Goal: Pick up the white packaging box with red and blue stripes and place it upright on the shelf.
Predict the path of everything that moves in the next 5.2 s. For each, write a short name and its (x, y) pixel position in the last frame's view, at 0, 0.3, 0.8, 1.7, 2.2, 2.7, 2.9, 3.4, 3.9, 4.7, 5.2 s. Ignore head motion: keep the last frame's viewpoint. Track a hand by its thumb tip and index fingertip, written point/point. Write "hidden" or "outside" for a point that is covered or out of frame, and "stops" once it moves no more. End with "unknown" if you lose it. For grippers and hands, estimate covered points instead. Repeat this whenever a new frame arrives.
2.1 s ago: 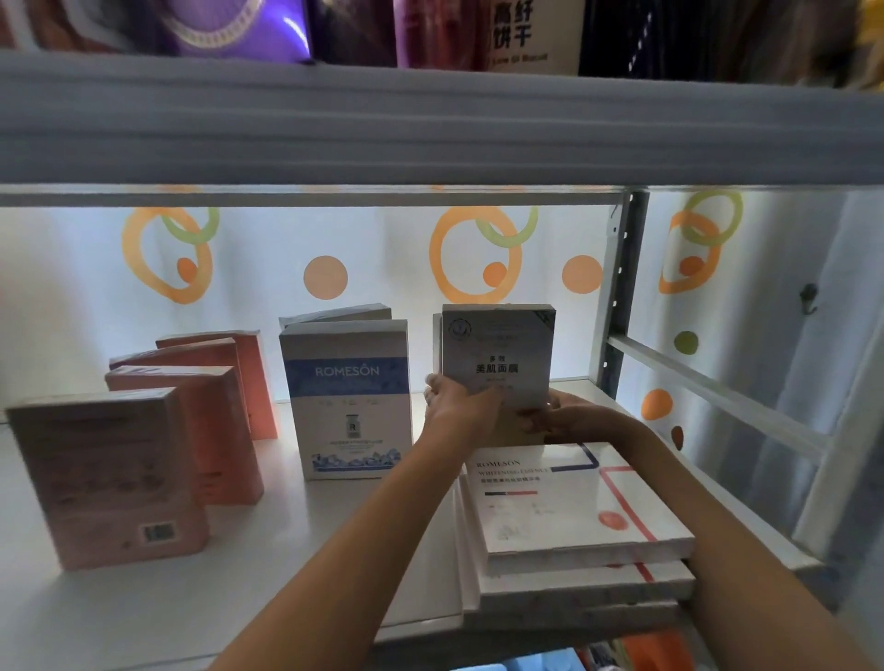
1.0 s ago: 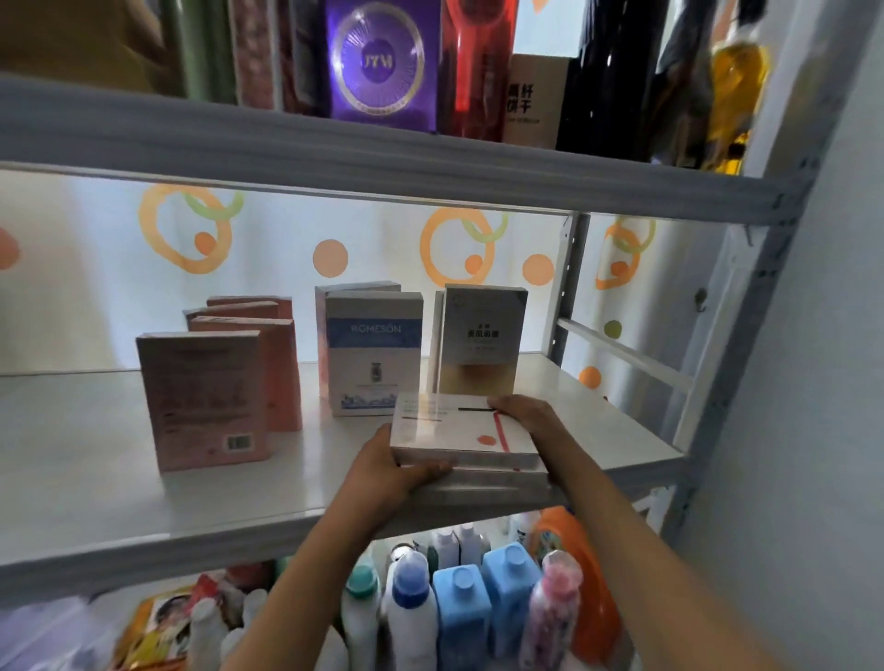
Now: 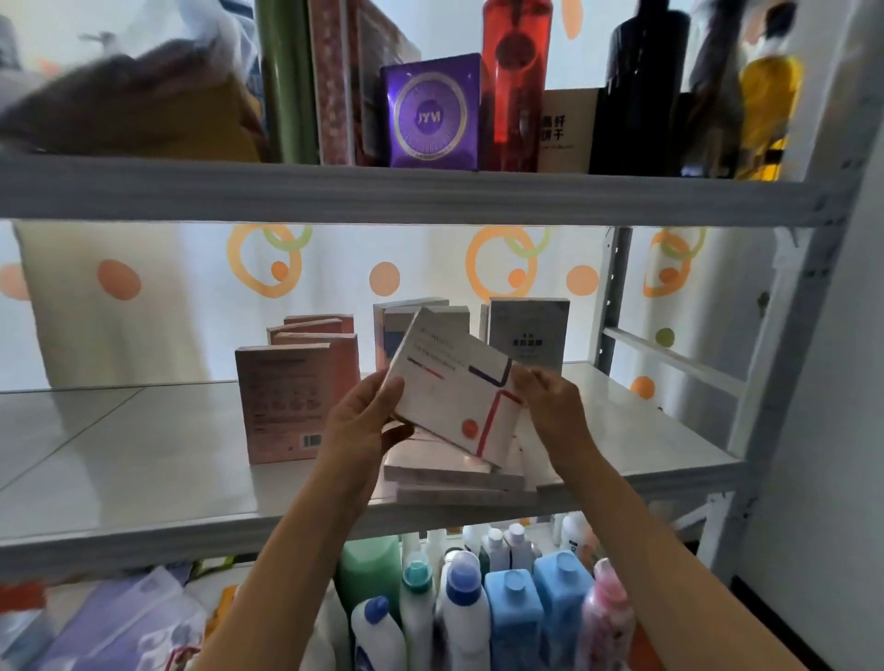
white box with red and blue stripes: (453, 387) (507, 362) (623, 369) (607, 348) (605, 347) (613, 349) (616, 349) (617, 346) (617, 345) (626, 341) (670, 330)
left hand: (397, 380)/(416, 378) (463, 335)/(466, 334) (598, 329)/(601, 315) (573, 315)/(576, 314) (580, 320)/(583, 317) (592, 326)/(591, 308) (593, 328)/(592, 309) (583, 323)/(595, 309) (594, 322)/(599, 316) (600, 327)/(599, 311) (617, 356)/(626, 311)
right hand: (516, 364)/(507, 378) (575, 377)/(567, 369) (638, 398)/(650, 377) (614, 376)/(609, 361) (604, 376)/(601, 366) (601, 371)/(601, 368) (599, 371)/(600, 368) (608, 364)/(604, 363) (611, 369)/(601, 375) (601, 366)/(603, 370) (628, 391)/(632, 383)

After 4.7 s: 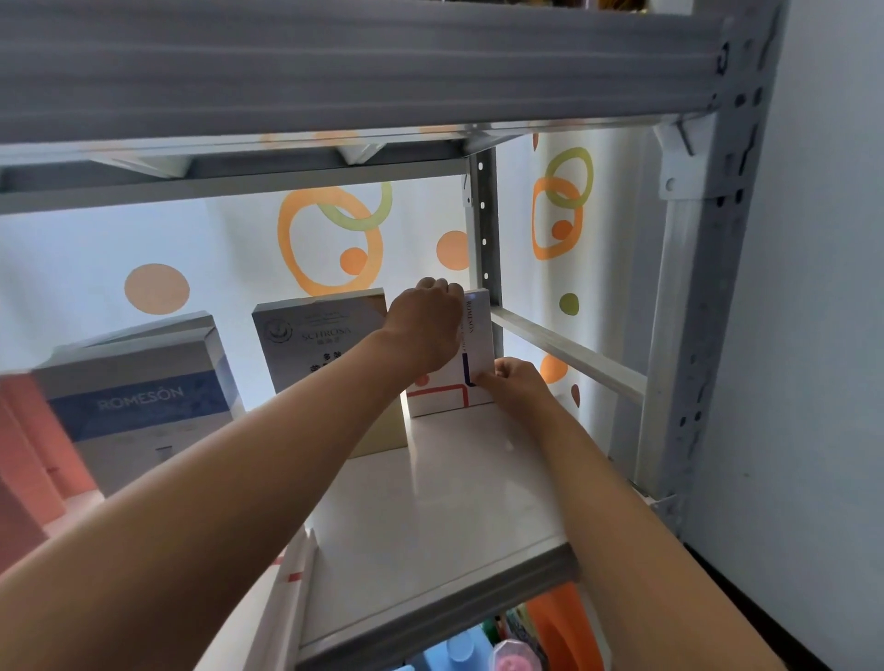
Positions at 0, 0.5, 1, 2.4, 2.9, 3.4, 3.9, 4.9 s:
white box with red and blue stripes: (452, 356) (408, 388) hidden hidden hidden hidden hidden hidden
white box with red and blue stripes: (251, 616) (251, 616) (251, 616) (396, 421) (486, 398) (501, 366) (495, 361) (488, 375)
left hand: (452, 320)/(450, 296) (452, 375)/(459, 299) (206, 540)/(179, 440) (290, 438)/(311, 389) (432, 388)/(447, 311) (467, 364)/(481, 292) (482, 352)/(476, 286) (487, 345)/(490, 306)
right hand: (472, 371)/(478, 373) (502, 405)/(512, 388) (370, 492)/(365, 472) (388, 482)/(433, 422) (499, 428)/(502, 412) (538, 396)/(530, 394) (540, 398)/(523, 394) (527, 403)/(532, 388)

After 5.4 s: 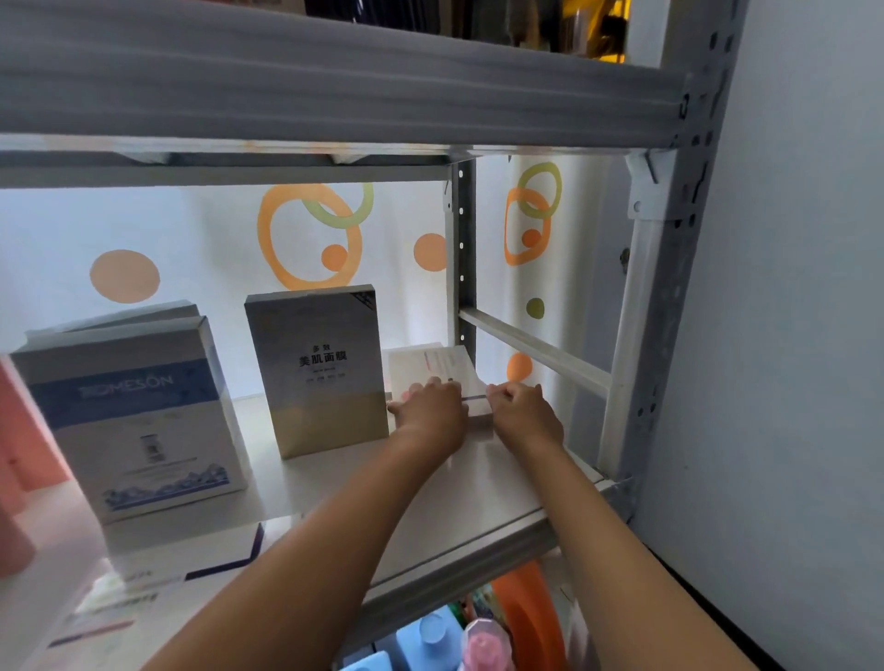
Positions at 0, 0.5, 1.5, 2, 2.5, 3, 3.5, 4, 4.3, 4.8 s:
white box with red and blue stripes: (412, 350) (412, 350) (424, 368) (422, 365) (421, 371) (432, 377) (423, 358) (449, 332) (466, 335) (464, 321)
white box with red and blue stripes: (442, 379) (456, 375) (484, 351) (486, 351) (501, 363) (498, 370) (490, 388) (497, 400) (486, 403) (476, 378)
left hand: (458, 401)/(451, 396) (465, 399)/(451, 371) (426, 373)/(401, 370) (428, 393)/(409, 385) (453, 388)/(419, 395) (447, 401)/(430, 399) (430, 402)/(437, 400) (429, 427)/(422, 404) (446, 441)/(438, 412) (456, 418)/(444, 398)
right hand: (494, 384)/(492, 396) (495, 409)/(490, 400) (516, 383)/(522, 366) (515, 376)/(513, 364) (536, 385)/(523, 380) (534, 402)/(525, 402) (532, 401)/(517, 411) (531, 429)/(524, 429) (524, 426)/(517, 433) (494, 402)/(505, 379)

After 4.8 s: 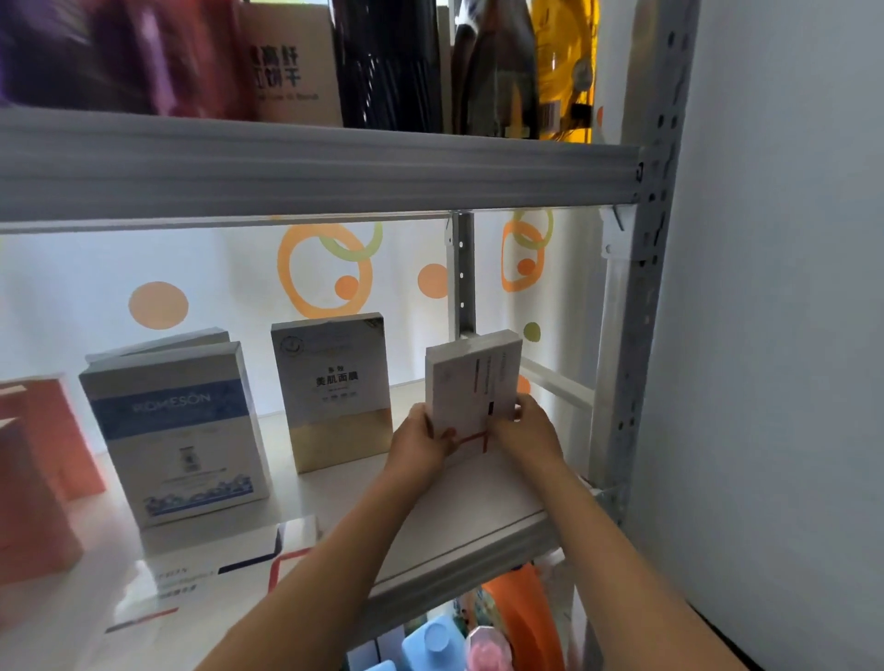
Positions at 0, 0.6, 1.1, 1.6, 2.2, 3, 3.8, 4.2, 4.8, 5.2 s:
white box with red and blue stripes: (463, 344) (447, 325) stops
white box with red and blue stripes: (474, 396) (454, 374) (453, 373) (452, 375) (447, 331) stops
white box with red and blue stripes: (207, 588) (207, 588) (207, 588) (207, 588) (207, 588) (232, 584) (344, 477) (464, 423) (473, 393) (474, 390)
left hand: (456, 432)/(445, 414) (430, 410)/(423, 387) (427, 407)/(411, 392) (424, 414)/(404, 396) (454, 500)/(437, 475) outside/(124, 636) (255, 526)/(246, 505) (430, 464)/(418, 433) (451, 445)/(444, 408) (449, 446)/(440, 400)
right hand: (490, 417)/(501, 397) (483, 396)/(486, 388) (481, 400)/(480, 389) (483, 411)/(494, 389) (483, 468)/(479, 430) (228, 597)/(260, 511) (365, 514)/(374, 477) (480, 462)/(496, 443) (491, 424)/(501, 408) (479, 434)/(502, 407)

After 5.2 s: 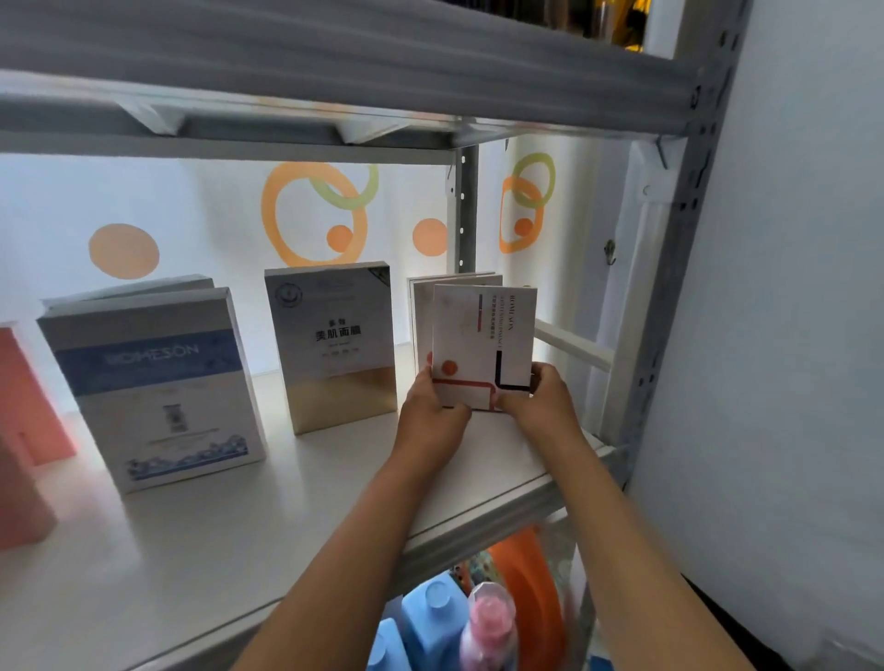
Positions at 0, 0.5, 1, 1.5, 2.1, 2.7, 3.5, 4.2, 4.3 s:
left hand: (460, 405)/(449, 358) (462, 407)/(450, 363) (462, 410)/(450, 368) (455, 410)/(448, 369) (452, 416)/(456, 380) (457, 409)/(449, 380) stops
right hand: (490, 393)/(513, 366) (493, 388)/(516, 367) (507, 395)/(517, 369) (508, 402)/(518, 373) (511, 401)/(509, 381) (511, 404)/(502, 386) (506, 377)/(505, 362) (486, 396)/(514, 368) (486, 396)/(517, 366)

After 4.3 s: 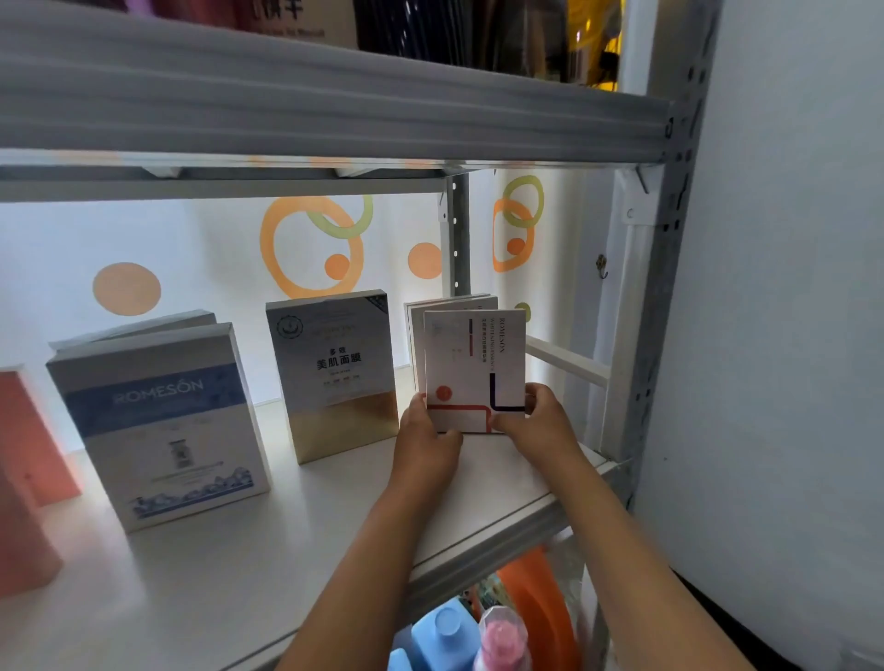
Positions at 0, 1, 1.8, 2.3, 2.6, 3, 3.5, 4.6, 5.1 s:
white box with red and blue stripes: (445, 300) (445, 300) (445, 300) (445, 300) (445, 300) (404, 364) hidden (450, 331) (480, 332)
white box with red and blue stripes: (454, 306) (454, 306) (454, 306) (454, 306) (454, 306) (447, 353) (440, 353) (466, 349) (485, 345)
white box with red and blue stripes: (475, 372) (461, 411) (468, 407) (479, 409) (485, 405) (471, 409) (470, 406) (493, 424) (485, 406)
left hand: (453, 436)/(445, 400) (429, 475)/(413, 409) (454, 416)/(431, 397) (467, 406)/(427, 393) (467, 390)/(428, 384) (437, 373)/(412, 377) (447, 376)/(404, 381) (479, 400)/(432, 404) (489, 415)/(450, 381)
right hand: (486, 416)/(516, 385) (493, 471)/(522, 424) (474, 387)/(494, 384) (455, 371)/(473, 378) (460, 364)/(474, 377) (470, 366)/(471, 376) (468, 366)/(479, 375) (487, 361)/(499, 386) (489, 391)/(482, 384)

